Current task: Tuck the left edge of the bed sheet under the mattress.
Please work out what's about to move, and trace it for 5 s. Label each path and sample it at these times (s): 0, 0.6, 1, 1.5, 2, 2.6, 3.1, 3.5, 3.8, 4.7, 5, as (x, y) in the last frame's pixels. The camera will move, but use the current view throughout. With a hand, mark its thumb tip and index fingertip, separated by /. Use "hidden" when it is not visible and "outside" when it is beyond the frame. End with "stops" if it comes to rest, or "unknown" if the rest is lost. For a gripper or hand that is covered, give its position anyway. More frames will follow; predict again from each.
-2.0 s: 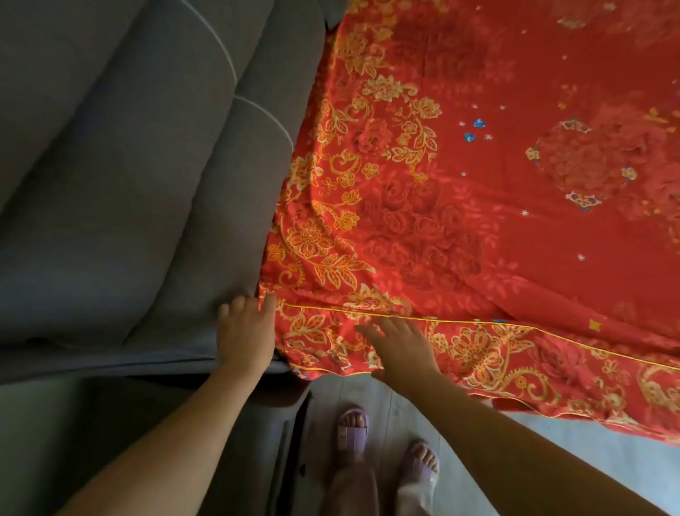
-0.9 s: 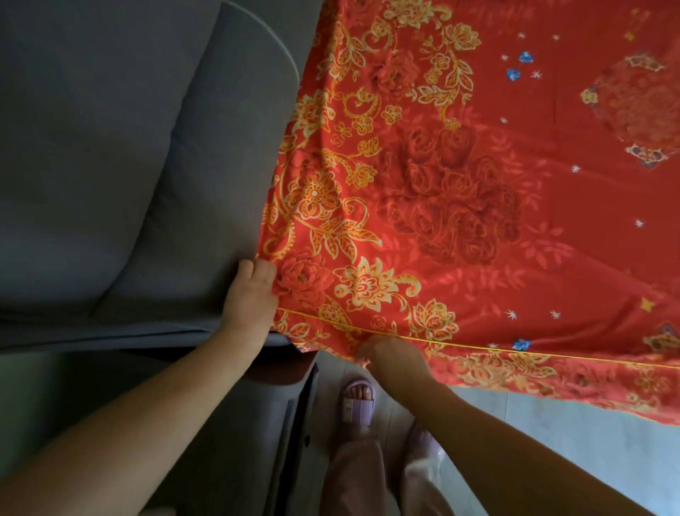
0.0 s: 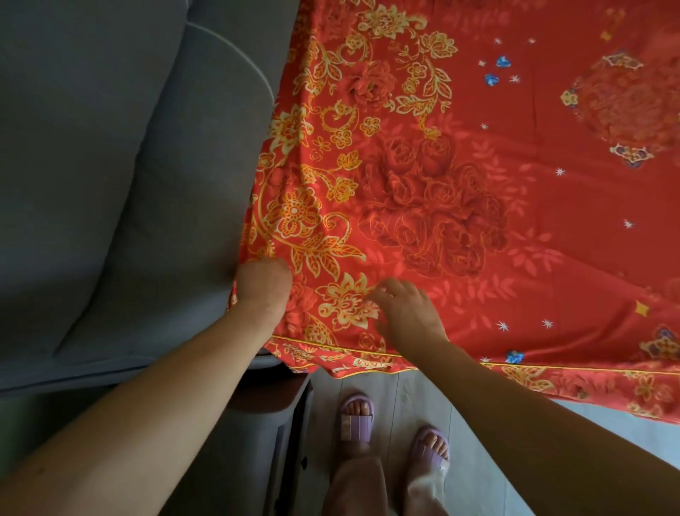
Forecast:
red floral bed sheet: (473, 191) (491, 179) (539, 111) (539, 111) (539, 111) (539, 111) (539, 111) (539, 111) (539, 111) (539, 111) outside
left hand: (274, 265)/(279, 264) (288, 245)/(263, 206) (308, 304)/(290, 250) (515, 266)/(514, 264) outside outside outside outside outside outside outside
right hand: (378, 318)/(364, 295) (404, 287)/(396, 258) (447, 337)/(433, 314) (671, 388)/(640, 356) outside outside outside unknown

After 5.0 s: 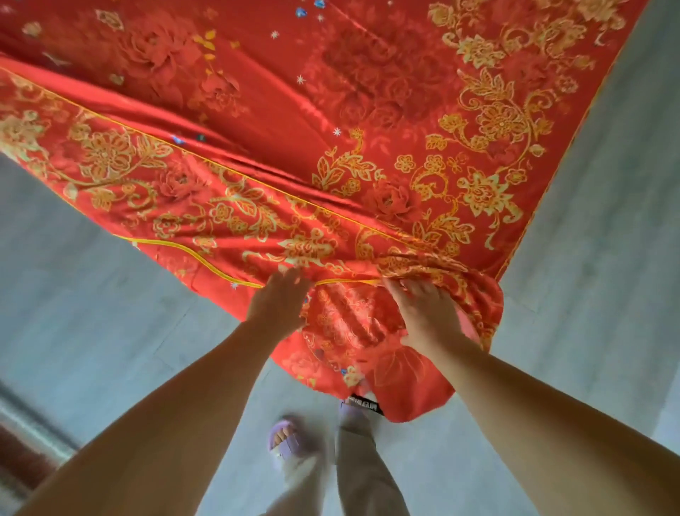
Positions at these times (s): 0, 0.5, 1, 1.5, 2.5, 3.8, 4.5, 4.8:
red floral bed sheet: (329, 149) (322, 208) (315, 282) (354, 270) (351, 209) (351, 209) (77, 36) (67, 29)
left hand: (304, 321)/(310, 279) (267, 359)/(257, 366) (229, 429)/(219, 434) (352, 415)/(347, 415) (341, 377)/(339, 369) outside outside outside
right hand: (402, 338)/(389, 277) (371, 401)/(355, 393) (356, 474)/(333, 470) (421, 440)/(408, 427) (397, 366)/(376, 360) (72, 171)/(60, 161) outside outside

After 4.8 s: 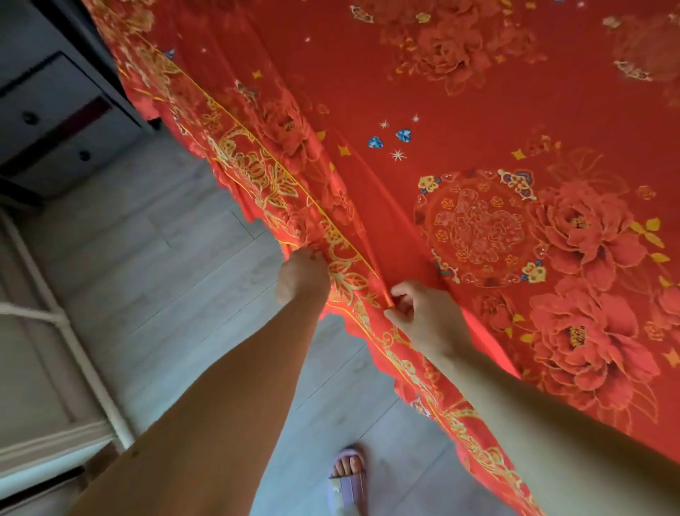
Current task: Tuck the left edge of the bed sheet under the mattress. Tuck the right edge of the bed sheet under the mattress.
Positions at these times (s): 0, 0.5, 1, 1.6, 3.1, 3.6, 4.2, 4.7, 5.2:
red floral bed sheet: (446, 181) (438, 184) (415, 145) (415, 145) outside outside (614, 205) stops
left hand: (311, 250)/(311, 252) (297, 248)/(295, 253) (251, 188)/(252, 194) (174, 94)/(187, 92) outside unknown
right hand: (386, 309)/(390, 293) (377, 310)/(374, 299) (334, 220)/(328, 209) (232, 96)/(228, 89) (111, 5)/(117, 8) outside outside outside (156, 56)/(174, 50)

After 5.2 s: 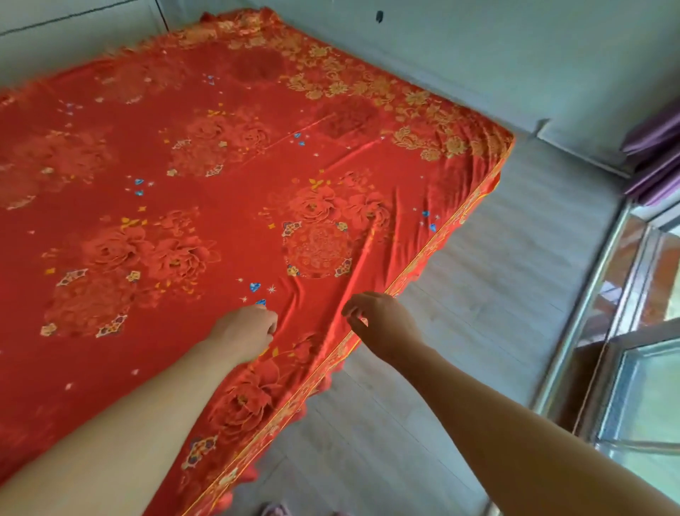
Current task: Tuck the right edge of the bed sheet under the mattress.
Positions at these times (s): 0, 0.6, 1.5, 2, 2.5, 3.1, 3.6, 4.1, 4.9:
left hand: (271, 330)/(272, 329) (322, 233)/(323, 229) (516, 86)/(511, 88) (530, 27)/(524, 30) (517, 21)/(508, 27) (446, 21)/(440, 29) outside outside outside
right hand: (353, 317)/(344, 316) (395, 217)/(389, 214) (578, 54)/(571, 55) (580, 2)/(572, 4) outside outside outside outside outside

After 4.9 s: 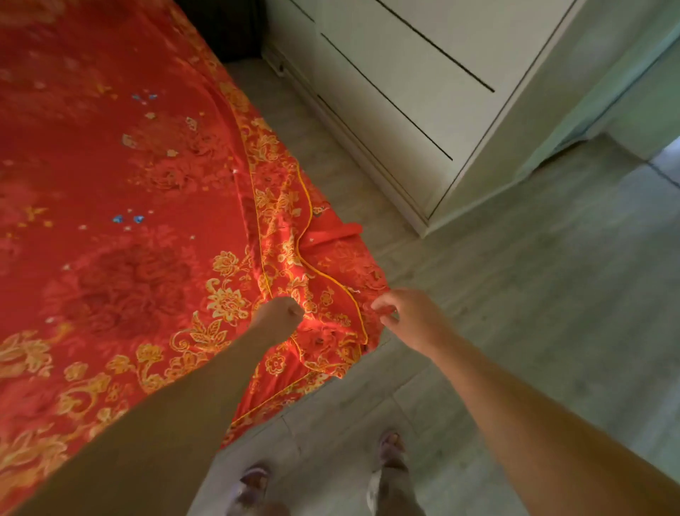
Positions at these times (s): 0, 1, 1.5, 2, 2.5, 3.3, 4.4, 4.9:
red floral bed sheet: (149, 223) (149, 223) (149, 223) (282, 249) (310, 242) (304, 254) (150, 271) (150, 271)
left hand: (295, 312)/(299, 320) (298, 327)/(306, 327) (383, 300)/(371, 306) (372, 303)/(373, 305) (417, 291)/(408, 295) (417, 299)/(393, 301) (351, 217)/(349, 216) (302, 182)/(302, 182)
right hand: (382, 320)/(372, 311) (358, 269)/(331, 270) (369, 277)/(341, 289) (358, 276)/(355, 273) (410, 263)/(406, 266) (392, 269)/(388, 280) (347, 174)/(343, 180) (312, 150)/(306, 154)

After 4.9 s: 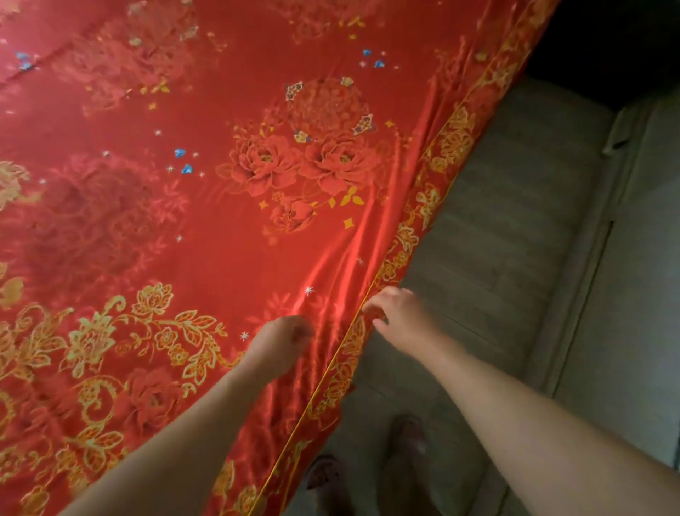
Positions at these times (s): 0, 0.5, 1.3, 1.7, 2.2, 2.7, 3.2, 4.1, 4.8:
red floral bed sheet: (212, 202) (212, 202) (360, 70) (382, 45) (344, 32) (344, 32) outside outside outside
left hand: (301, 337)/(309, 333) (431, 176)/(431, 181) (438, 143)/(428, 141) (464, 125)/(464, 129) (543, 10)/(543, 19) outside outside outside outside
right hand: (372, 317)/(362, 309) (522, 185)/(507, 178) (469, 147)/(465, 142) (495, 123)/(483, 118) (594, 5)/(585, 11) outside outside outside outside

